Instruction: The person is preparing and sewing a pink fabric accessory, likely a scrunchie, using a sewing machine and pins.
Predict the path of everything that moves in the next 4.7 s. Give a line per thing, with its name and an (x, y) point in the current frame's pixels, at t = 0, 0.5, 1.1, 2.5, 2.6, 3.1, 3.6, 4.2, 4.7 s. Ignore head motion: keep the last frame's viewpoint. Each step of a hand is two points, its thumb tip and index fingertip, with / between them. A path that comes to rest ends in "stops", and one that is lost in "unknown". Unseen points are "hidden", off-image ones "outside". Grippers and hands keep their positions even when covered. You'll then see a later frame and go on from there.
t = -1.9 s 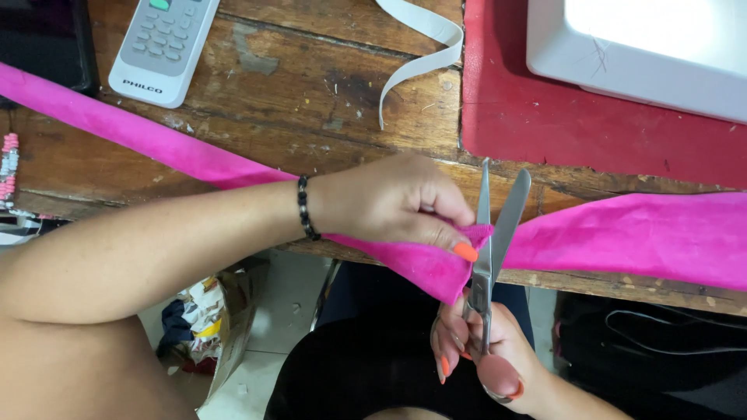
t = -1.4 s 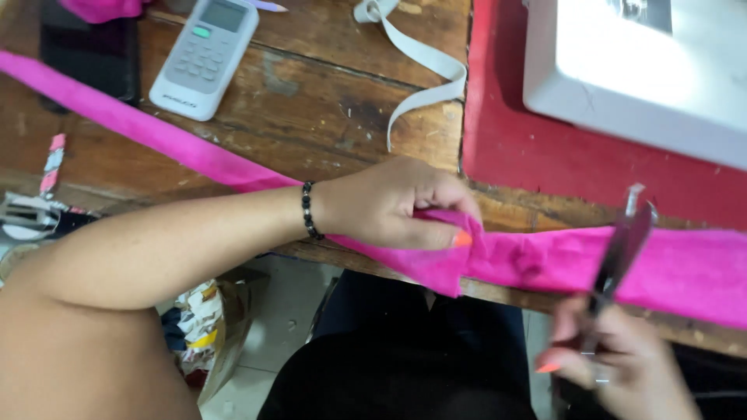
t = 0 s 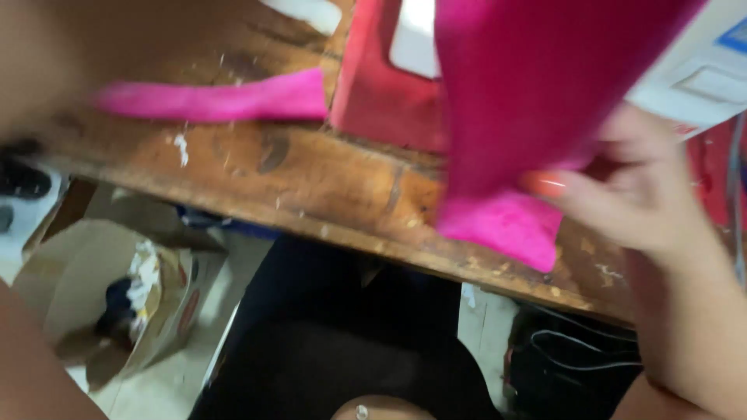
wide pink fabric strip: (531, 99) (418, 255) (405, 205) (359, 159) (353, 158) (390, 158) (341, 154) (328, 139) (343, 133)
right hand: (546, 180)/(545, 157) (633, 288)/(637, 294) (549, 210)/(557, 196) (562, 271)/(554, 267) (559, 271)/(549, 263) (565, 238)/(571, 235) (534, 140)/(562, 74) (565, 166)/(620, 145) (577, 144)/(550, 134)

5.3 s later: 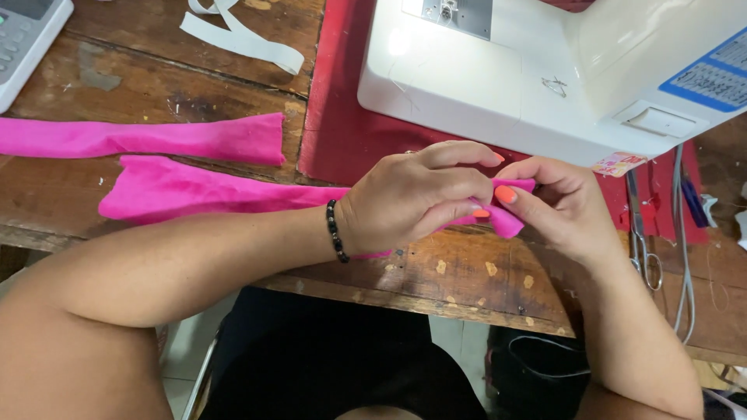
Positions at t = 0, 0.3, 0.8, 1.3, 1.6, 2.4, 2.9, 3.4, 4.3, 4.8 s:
wide pink fabric strip: (303, 198) (303, 198) (306, 197) (311, 198) (319, 196) (349, 185) (333, 193) (317, 194) (294, 193) (291, 196)
left hand: (479, 208)/(488, 200) (483, 211)/(480, 208) (482, 199)/(475, 189) (480, 205)/(467, 195) (466, 213)/(444, 217) (554, 198)/(563, 164) (517, 187)/(523, 169) (507, 211)/(514, 189) (472, 214)/(471, 184) (464, 202)/(466, 186)
right hand: (499, 193)/(492, 187) (508, 197)/(509, 179) (483, 222)/(503, 158) (543, 175)/(548, 161) (598, 162)/(607, 142) (595, 180)/(609, 168) (555, 179)/(595, 150) (564, 187)/(584, 174) (502, 201)/(520, 199) (493, 204)/(508, 202)

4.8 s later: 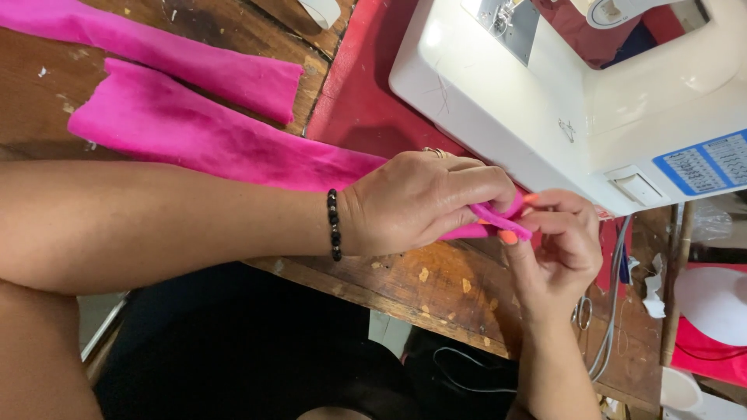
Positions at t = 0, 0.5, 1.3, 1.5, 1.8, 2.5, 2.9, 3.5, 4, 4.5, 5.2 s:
wide pink fabric strip: (298, 162) (298, 160) (300, 161) (300, 161) (299, 161) (304, 159) (314, 162) stops
left hand: (485, 218)/(500, 203) (490, 220)/(512, 205) (490, 225)/(509, 223) (490, 231)/(507, 216) (496, 217)/(501, 208) (485, 223)/(480, 204) (506, 222)/(504, 205) (486, 247)/(495, 205) (497, 219)/(493, 212) (503, 197)/(497, 202) (497, 199)/(509, 201)
right hand: (506, 226)/(519, 228) (530, 233)/(547, 230) (513, 235)/(533, 230) (530, 233)/(554, 229) (536, 229)/(552, 218) (547, 229)/(564, 221) (543, 226)/(583, 210) (497, 223)/(498, 216) (516, 242)/(514, 202) (498, 219)/(512, 197) (514, 212)/(543, 197)

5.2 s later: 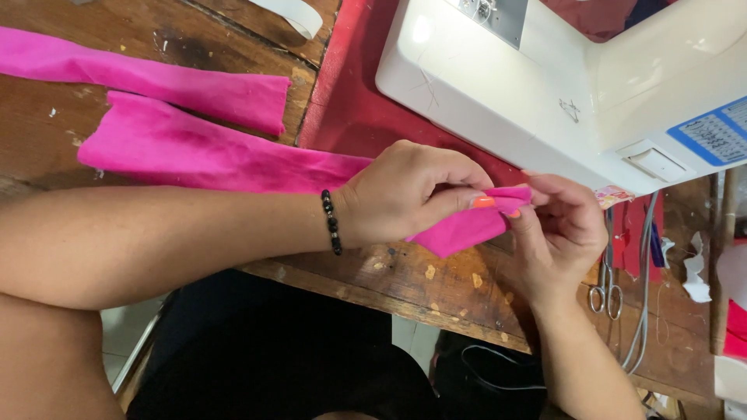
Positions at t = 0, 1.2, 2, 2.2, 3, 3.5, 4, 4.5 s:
wide pink fabric strip: (298, 169) (294, 169) (295, 171) (298, 172) (288, 153) (310, 166) stops
white elastic band: (292, 12) (292, 12) (292, 12) (292, 12) (292, 12) (292, 12) outside outside
left hand: (483, 192)/(498, 192) (489, 233)/(493, 203) (489, 202)/(495, 187) (492, 202)/(500, 197) (467, 208)/(467, 207) (454, 227)/(455, 229) (441, 226)/(430, 228) (438, 230)/(432, 231)
right hand: (509, 202)/(538, 185) (527, 200)/(536, 200) (511, 207)/(526, 203) (532, 205)/(525, 203) (532, 175)/(535, 165) (376, 32)/(365, 10) outside outside

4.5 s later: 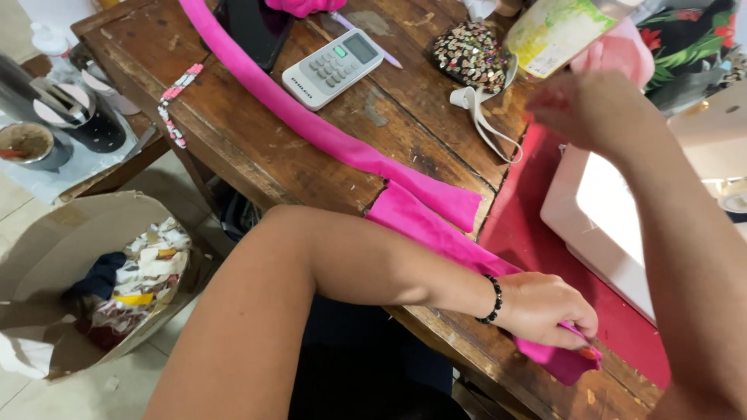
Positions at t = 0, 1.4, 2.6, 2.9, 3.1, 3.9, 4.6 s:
wide pink fabric strip: (473, 257) (474, 253) (491, 252) (481, 253) (480, 254) (479, 251) (491, 258)
small sewing pin: hidden (663, 307) (615, 322) (611, 316) hidden hidden hidden
left hand: (583, 345)/(573, 344) (612, 311)/(601, 310) (619, 311)/(611, 310) (615, 312)/(614, 311) (610, 312)/(614, 311) (612, 306)/(624, 311) (621, 319)/(629, 318)
right hand: (533, 108)/(529, 106) (684, 324)/(683, 323) (616, 330)/(630, 333) (614, 319)/(623, 326) (607, 318)/(615, 317) (621, 320)/(626, 319) (615, 339)/(612, 311)

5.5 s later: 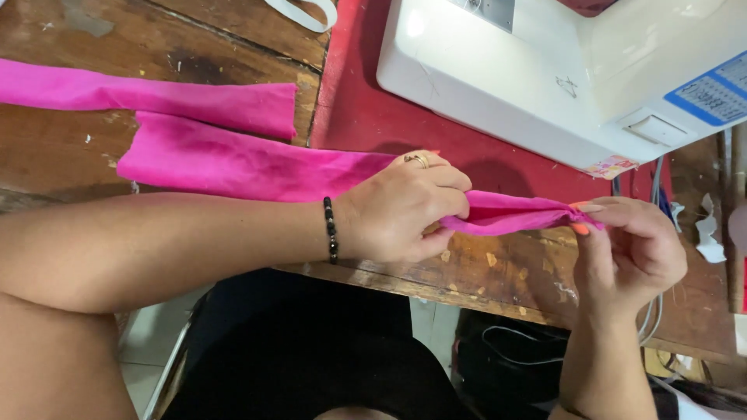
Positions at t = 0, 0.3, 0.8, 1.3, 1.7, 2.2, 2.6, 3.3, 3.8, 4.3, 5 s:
wide pink fabric strip: (338, 175) (342, 162) (429, 198) (350, 179) (357, 164) (356, 166) (353, 175) (363, 177) (364, 182) (371, 180) (364, 176)
left hand: (450, 225)/(457, 225) (424, 211)/(427, 202) (339, 156)/(333, 160) (150, 75)/(174, 74) (496, 221)/(486, 225) (478, 209)/(488, 225) (487, 250)/(490, 252) (487, 241)/(488, 245) (525, 253)/(515, 257) (483, 278)/(464, 281) (500, 259)/(481, 273)
right hand: (572, 217)/(593, 212) (617, 235)/(633, 234) (666, 276)/(674, 270) (539, 296)/(540, 298) (517, 278)/(536, 268) (516, 271)/(518, 265) (502, 297)/(520, 277) (519, 289)/(531, 257) (521, 274)/(525, 269) (496, 285)/(508, 268) (498, 295)/(505, 304)

